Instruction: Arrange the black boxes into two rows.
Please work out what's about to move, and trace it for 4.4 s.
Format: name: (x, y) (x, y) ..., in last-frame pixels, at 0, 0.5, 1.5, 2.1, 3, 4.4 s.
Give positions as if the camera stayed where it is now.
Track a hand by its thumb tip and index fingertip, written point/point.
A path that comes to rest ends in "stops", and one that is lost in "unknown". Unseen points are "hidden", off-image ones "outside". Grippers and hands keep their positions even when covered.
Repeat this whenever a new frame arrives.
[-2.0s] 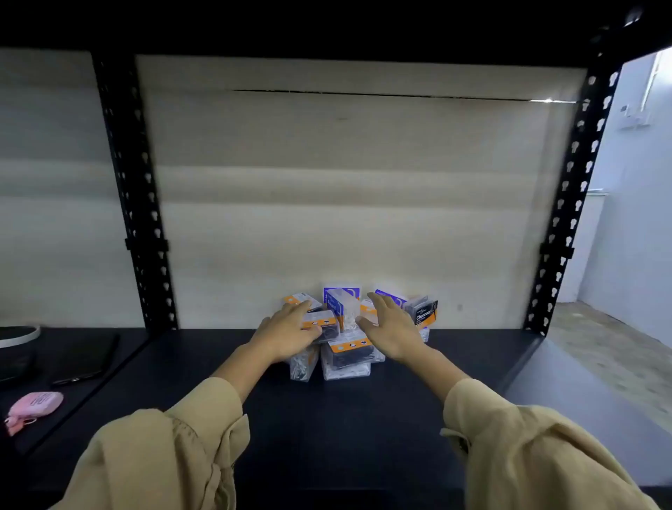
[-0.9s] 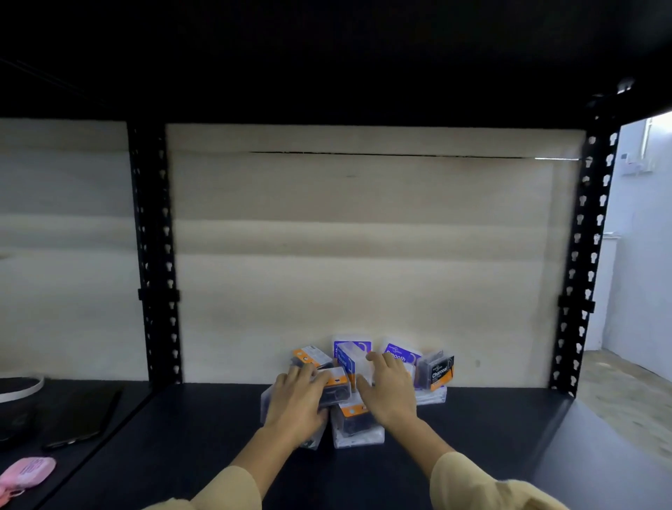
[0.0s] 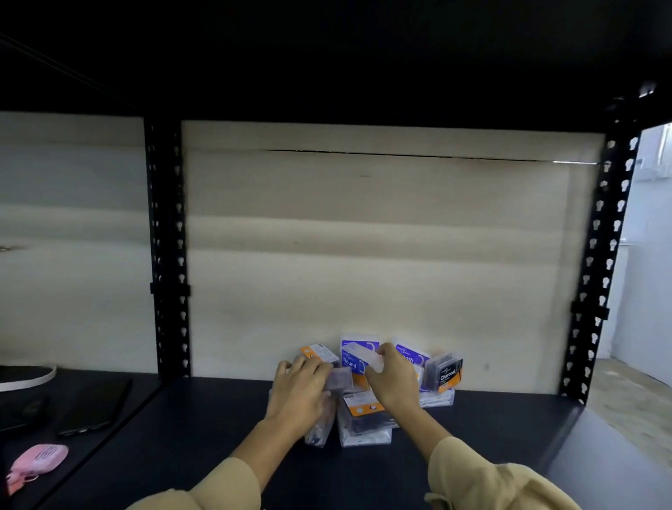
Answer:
black Charcoal floss box: (334, 380) (289, 389) (243, 462) (240, 473) (242, 478) (242, 478)
blue Round floss box: (362, 361) (362, 376) (359, 482) stops
left hand: (326, 418)/(330, 386) (287, 388)/(288, 361) (240, 461)/(256, 439) (238, 474)/(254, 454) (304, 378)/(320, 357) (322, 387)/(325, 351)
right hand: (369, 367)/(378, 351) (379, 374)/(386, 356) (386, 481)/(386, 461) (387, 484)/(386, 465) (378, 429)/(370, 387) (370, 429)/(367, 395)

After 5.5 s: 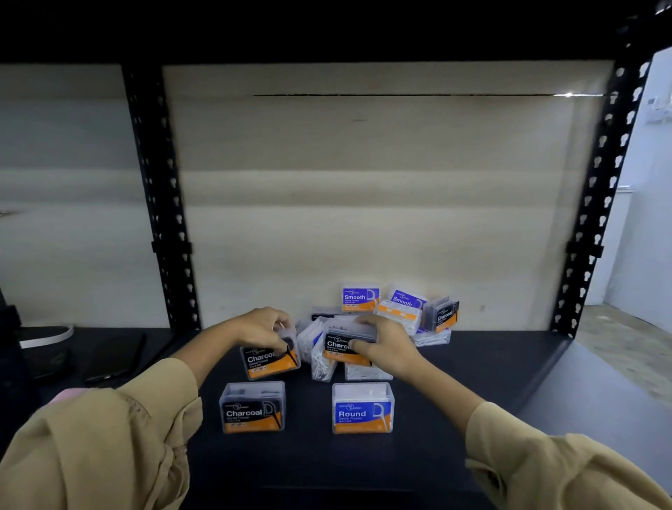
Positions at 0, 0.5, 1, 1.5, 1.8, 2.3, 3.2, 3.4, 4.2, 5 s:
black Charcoal floss box: (270, 355) (249, 379) stops
black Charcoal floss box: (350, 343) (307, 347) (278, 347) (274, 342) (262, 352) (260, 360) (258, 362) (259, 361) (249, 361) (249, 361)
blue Smooth floss box: (368, 371) (368, 371) (368, 371) (368, 371) (363, 360) (363, 359) (372, 364) (375, 371) (378, 372) (391, 376)
blue Round floss box: (322, 361) (322, 361) (322, 361) (322, 361) (322, 361) (322, 361) (322, 361) (322, 361) (327, 354) (342, 371)
left hand: (280, 352)/(289, 335) (265, 382)/(282, 375) (250, 352)/(264, 325) (264, 342)/(273, 322) (250, 353)/(260, 337) (249, 365)/(259, 354) (234, 366)/(259, 364) (236, 364)/(259, 366) (340, 347)/(328, 331) (342, 376)/(343, 355)
right hand: (352, 339)/(355, 319) (306, 341)/(315, 318) (277, 339)/(286, 318) (292, 338)/(301, 314) (356, 351)/(357, 327) (366, 375)/(362, 338) (374, 347)/(371, 350) (378, 349)/(374, 352) (376, 372)/(373, 351) (394, 371)/(388, 349)

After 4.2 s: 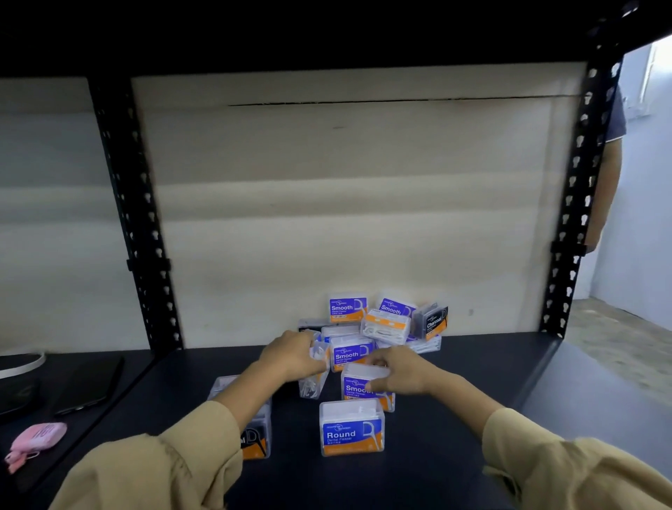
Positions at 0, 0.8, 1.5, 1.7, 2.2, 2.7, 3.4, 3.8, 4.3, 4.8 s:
blue Smooth floss box: (368, 387) (382, 389) (389, 390) (396, 390) (415, 395) (442, 406) (444, 422) stops
blue Round floss box: (314, 370) (332, 387) (328, 386) (339, 370) (343, 386) (349, 391) (359, 397) (357, 396) (346, 395) (346, 395)
left hand: (328, 362)/(315, 346) (330, 393)/(331, 370) (344, 386)/(347, 345) (348, 363)/(350, 335) (337, 373)/(329, 375) (347, 376)/(358, 378) (352, 434)/(372, 383) (368, 423)/(374, 377) (359, 327)/(370, 304) (372, 331)/(389, 304)
right hand: (366, 386)/(362, 364) (384, 385)/(377, 361) (392, 385)/(383, 361) (398, 387)/(388, 364) (418, 393)/(407, 373) (447, 403)/(432, 385) (450, 420)/(432, 398) (438, 414)/(426, 395) (421, 344)/(415, 329) (439, 318)/(419, 295)

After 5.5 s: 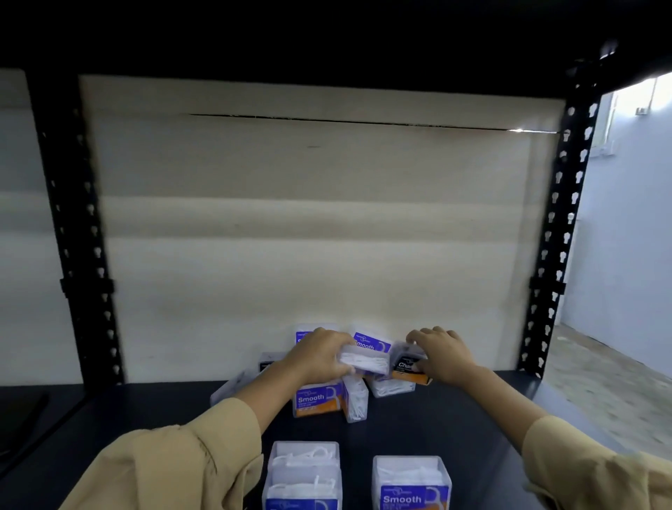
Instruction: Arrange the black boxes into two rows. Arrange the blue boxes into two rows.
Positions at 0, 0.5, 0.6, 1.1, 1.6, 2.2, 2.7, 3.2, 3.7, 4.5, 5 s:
blue Round floss box: (363, 360) (370, 418) (376, 426) (393, 446) (336, 438) (310, 433) (299, 431) stops
black Charcoal floss box: (411, 364) (427, 391) (432, 398) (439, 406) (401, 404) (353, 400) (319, 392) (244, 388) (158, 400) (157, 431) (166, 431)
left hand: (355, 367)/(357, 347) (365, 412)/(358, 400) (370, 420)/(362, 408) (378, 443)/(377, 426) (317, 430)/(329, 411) (296, 418)/(309, 414) (317, 405)/(324, 367) (240, 381)/(242, 356) (157, 397)/(163, 370) (143, 433)/(167, 417) (153, 422)/(182, 418)
right hand: (416, 358)/(407, 335) (423, 383)/(417, 356) (426, 389)/(421, 362) (431, 398)/(427, 370) (397, 393)/(393, 364) (352, 396)/(353, 361) (320, 399)/(324, 361) (285, 471)/(309, 409) (282, 476)/(305, 418) (288, 493)/(304, 416) (286, 485)/(303, 417)

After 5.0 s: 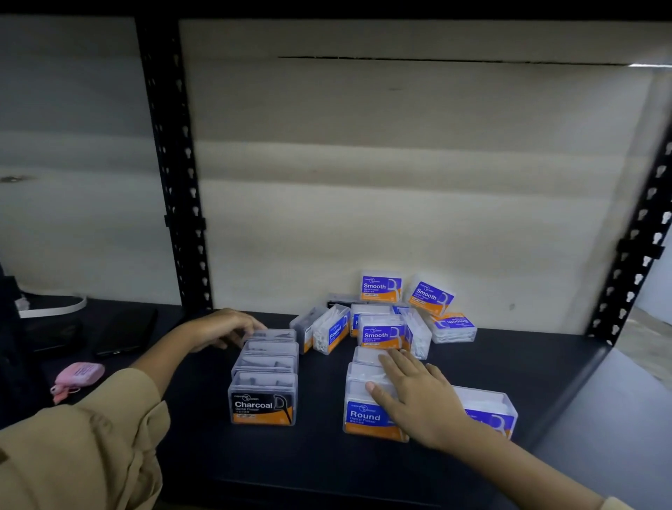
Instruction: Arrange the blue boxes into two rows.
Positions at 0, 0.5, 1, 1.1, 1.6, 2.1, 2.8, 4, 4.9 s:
black Charcoal floss box: (307, 328) (307, 328) (301, 331) (302, 330) (283, 316) (273, 316) (276, 319) (266, 315) (272, 320)
blue Round floss box: (331, 329) (331, 329) (326, 332) (326, 332) (321, 335) (326, 335) (328, 333) (341, 342) (357, 353)
left hand: (250, 334)/(269, 336) (309, 312)/(308, 311) (312, 323)/(308, 302) (308, 321)/(306, 301) (284, 314)/(288, 288) (264, 305)/(284, 307) (282, 318)/(284, 305) (247, 322)/(250, 315) (268, 313)/(281, 313)
right hand: (376, 386)/(375, 345) (345, 328)/(338, 315) (343, 319)/(328, 303) (343, 318)/(329, 302) (326, 327)/(322, 307) (325, 333)/(331, 313) (325, 324)/(336, 308) (344, 339)/(349, 322) (342, 327)/(351, 339)

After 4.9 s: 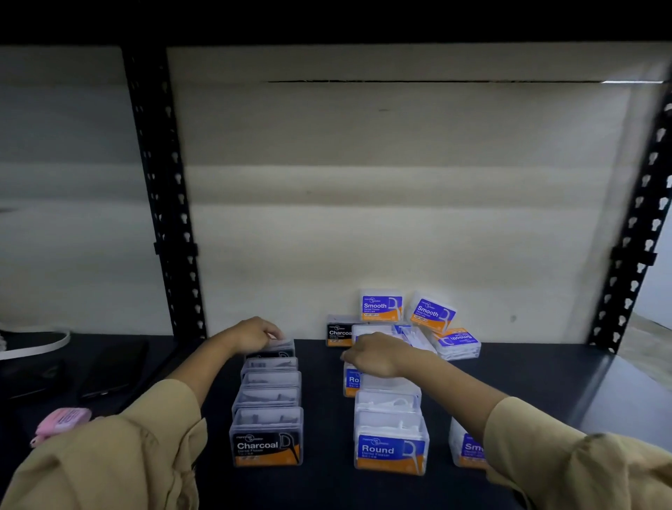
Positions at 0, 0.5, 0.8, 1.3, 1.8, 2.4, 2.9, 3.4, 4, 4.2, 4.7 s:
blue Round floss box: (362, 379) (381, 373) stops
blue Smooth floss box: (381, 307) (381, 307) (381, 307) (381, 307) (381, 307) (384, 306) (384, 308) (386, 310) (383, 311) (400, 313) (464, 350)
blue Smooth floss box: (433, 314) (433, 314) (433, 314) (433, 314) (433, 314) (426, 312) (426, 313) (427, 317) (443, 328) (459, 347) (484, 393)
left hand: (266, 340)/(280, 339) (267, 348)/(291, 352) (268, 352)/(291, 357) (272, 351)/(294, 358) (310, 317)/(326, 318) (378, 304)/(381, 276) (378, 309)/(381, 283) (380, 312)/(380, 289) (375, 311)/(372, 295) (393, 312)/(390, 295) (453, 346)/(452, 325)
right hand: (346, 352)/(355, 364) (354, 354)/(359, 368) (359, 350)/(361, 360) (359, 357)/(367, 373) (392, 332)/(385, 331) (434, 314)/(432, 286) (430, 320)/(432, 292) (431, 318)/(434, 296) (445, 322)/(447, 303) (459, 340)/(459, 319) (496, 392)/(482, 366)

